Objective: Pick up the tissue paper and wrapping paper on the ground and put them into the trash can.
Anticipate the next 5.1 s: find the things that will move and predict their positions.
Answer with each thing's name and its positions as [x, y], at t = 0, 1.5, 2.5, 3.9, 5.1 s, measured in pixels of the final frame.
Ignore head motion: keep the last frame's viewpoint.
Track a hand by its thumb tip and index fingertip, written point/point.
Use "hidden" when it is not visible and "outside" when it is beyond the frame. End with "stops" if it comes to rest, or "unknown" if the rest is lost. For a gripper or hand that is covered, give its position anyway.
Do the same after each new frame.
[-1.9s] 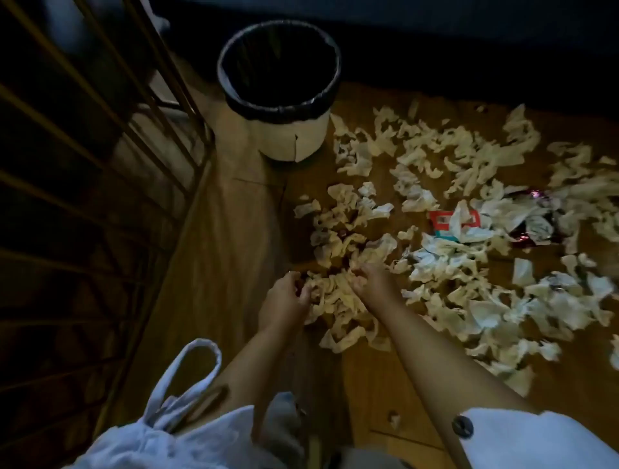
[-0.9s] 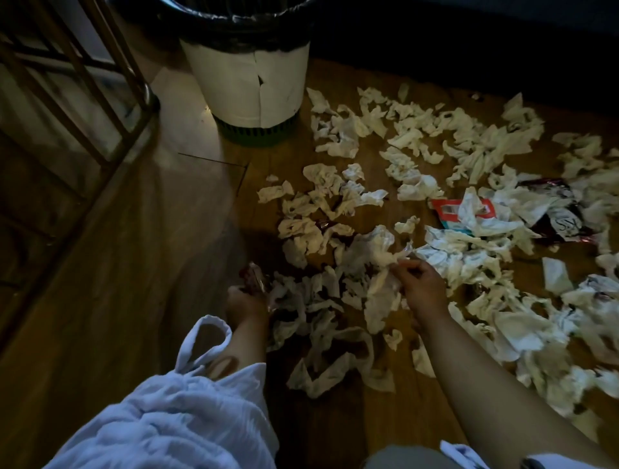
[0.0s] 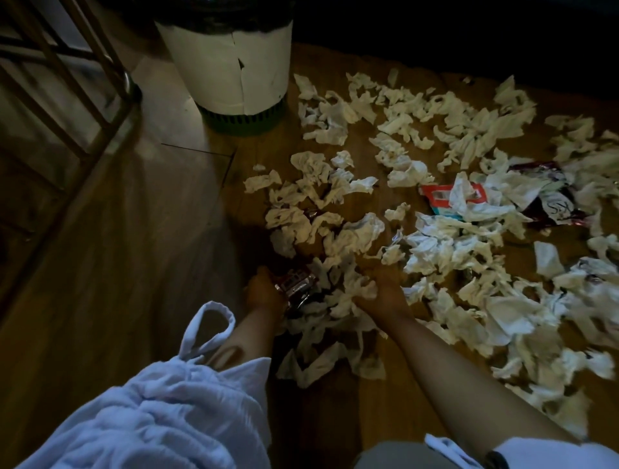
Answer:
dark red foil snack wrapper: [295, 286] outside hidden hidden hidden
crumpled white tissue: [343, 290] outside outside hidden hidden
crumpled white tissue wad: [314, 363] [314, 363] [314, 363] [314, 363] [319, 304]
left hand: [280, 283]/[272, 278] outside outside [288, 263]/[287, 254] [318, 322]/[315, 310]
right hand: [353, 299]/[363, 268] outside outside [322, 272]/[317, 260] [368, 343]/[358, 336]

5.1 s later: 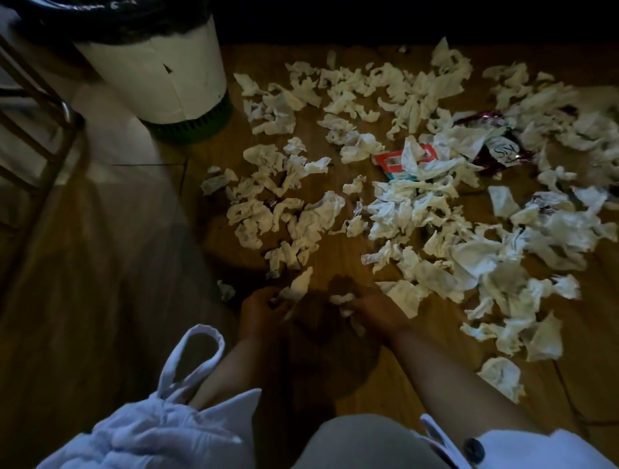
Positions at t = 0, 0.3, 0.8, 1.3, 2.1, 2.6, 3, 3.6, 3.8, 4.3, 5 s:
crumpled white tissue wad: [296, 288] [296, 266] [302, 271] [302, 272] [257, 228] [253, 233] [210, 183] outside outside outside outside
large bunch of white tissues: [346, 308] [384, 298] [396, 260] [357, 222] [323, 226] [312, 227] [297, 194] outside outside outside hidden
left hand: [291, 302]/[287, 291] [296, 278]/[271, 245] [297, 280]/[287, 261] [295, 268]/[299, 266] [256, 240]/[250, 234] [251, 238]/[246, 232] [198, 189]/[203, 192] outside outside outside outside
right hand: [343, 311]/[333, 307] [382, 303]/[390, 280] [393, 278]/[400, 270] [361, 230]/[374, 201] [326, 236]/[332, 232] [314, 223]/[329, 218] [287, 166]/[326, 195] outside outside outside outside

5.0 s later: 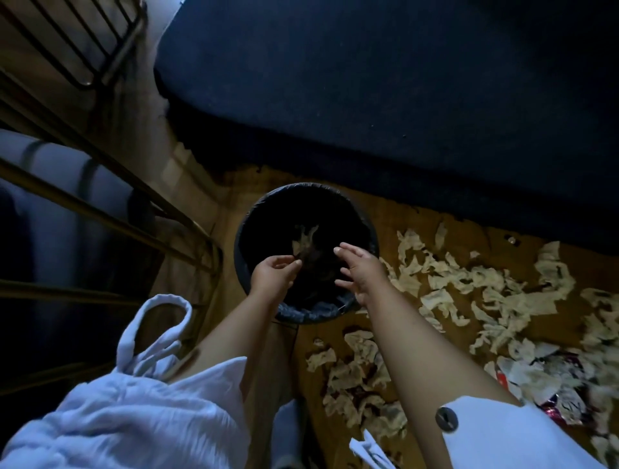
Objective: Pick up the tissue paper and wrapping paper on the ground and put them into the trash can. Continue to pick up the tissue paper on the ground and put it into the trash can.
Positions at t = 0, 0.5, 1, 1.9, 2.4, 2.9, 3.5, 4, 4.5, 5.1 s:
small bunch of tissue scraps: [375, 467] [375, 467] [375, 467] [375, 467] [375, 467] outside [373, 452] [335, 452] [326, 456] [337, 460]
small wad of tissue scraps: outside outside outside outside outside outside outside outside outside [404, 461]
left hand: [298, 264]/[296, 259] [358, 397]/[355, 383] outside outside/[328, 467] outside outside/[355, 468] outside/[376, 455] outside/[333, 457] outside/[325, 460] outside/[333, 462]
right hand: [334, 250]/[337, 245] [395, 379]/[386, 366] outside outside outside outside/[399, 468] outside outside/[374, 466] outside [400, 451]/[399, 444]

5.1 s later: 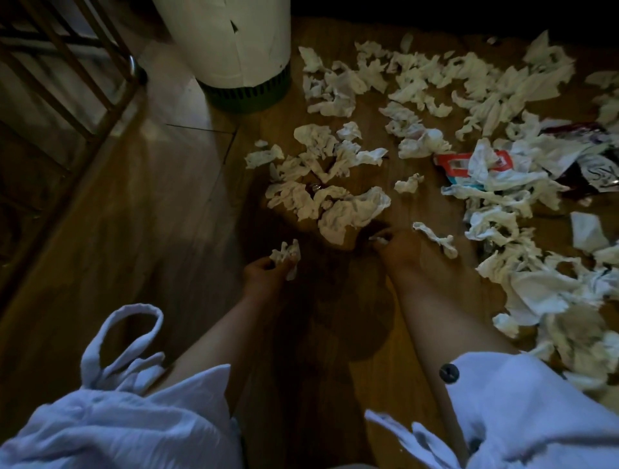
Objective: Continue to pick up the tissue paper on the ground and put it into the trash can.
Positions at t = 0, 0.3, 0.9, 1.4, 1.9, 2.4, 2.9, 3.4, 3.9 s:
small bunch of tissue scraps: [286, 257] [298, 255] [288, 233] [219, 57] outside outside hidden hidden hidden
small wad of tissue scraps: [378, 240] [426, 237] [380, 227] [318, 49] outside outside hidden hidden hidden
tissue bunch with candy wrapper: [298, 198] [298, 198] [298, 198] [298, 198] [298, 198] [298, 198] [298, 198] [298, 198] [311, 166]
left hand: [291, 258]/[280, 258] [304, 256]/[292, 257] [293, 232]/[284, 231] [225, 44]/[226, 51] outside outside outside [293, 56]/[289, 65] [314, 168]/[298, 166]
right hand: [374, 239]/[373, 237] [421, 246]/[428, 244] [370, 225]/[377, 224] [292, 43]/[304, 57] outside outside outside [329, 69]/[324, 76] [341, 207]/[359, 184]

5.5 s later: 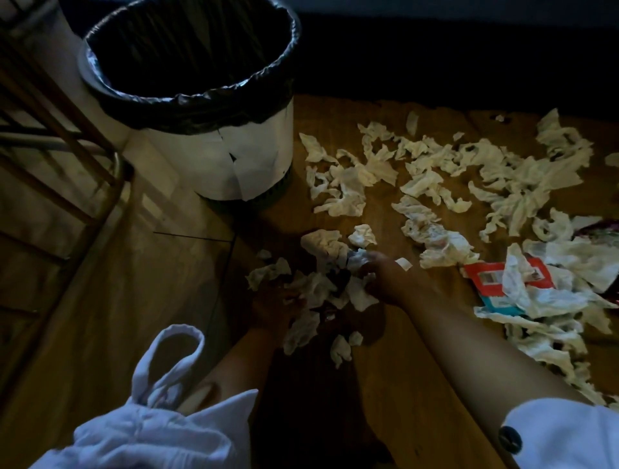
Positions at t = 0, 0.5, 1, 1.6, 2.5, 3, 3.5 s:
tissue bunch with candy wrapper: hidden [319, 299] [297, 215] [172, 43] hidden hidden hidden
crumpled white tissue piece: [361, 282] [372, 281] [344, 177] outside hidden hidden hidden
bunch of torn tissue pieces: [302, 331] [302, 331] [302, 331] [302, 331] [302, 331] [302, 331] [340, 305]
right hand: [370, 279]/[362, 267] [382, 282]/[378, 272] [354, 174]/[353, 157] outside [309, 263]/[303, 249] unknown

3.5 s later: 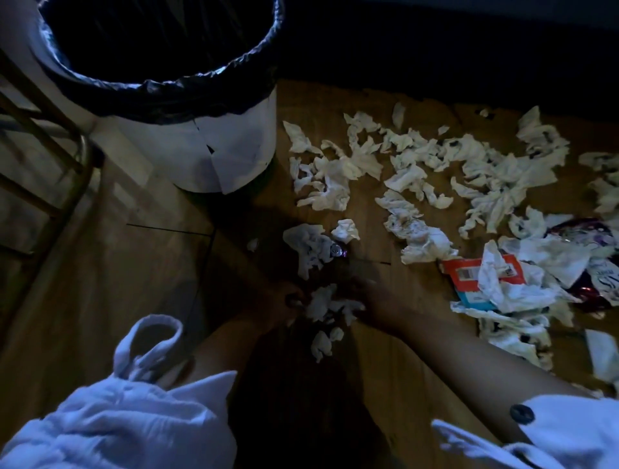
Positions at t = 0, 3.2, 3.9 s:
bunch of torn tissue pieces: [322, 303] [278, 225] outside
crumpled tissue clump: [309, 247] [327, 178] outside
left hand: [299, 308]/[301, 293] [288, 232]/[272, 225] outside
right hand: [349, 309]/[339, 290] [321, 189]/[325, 174] outside

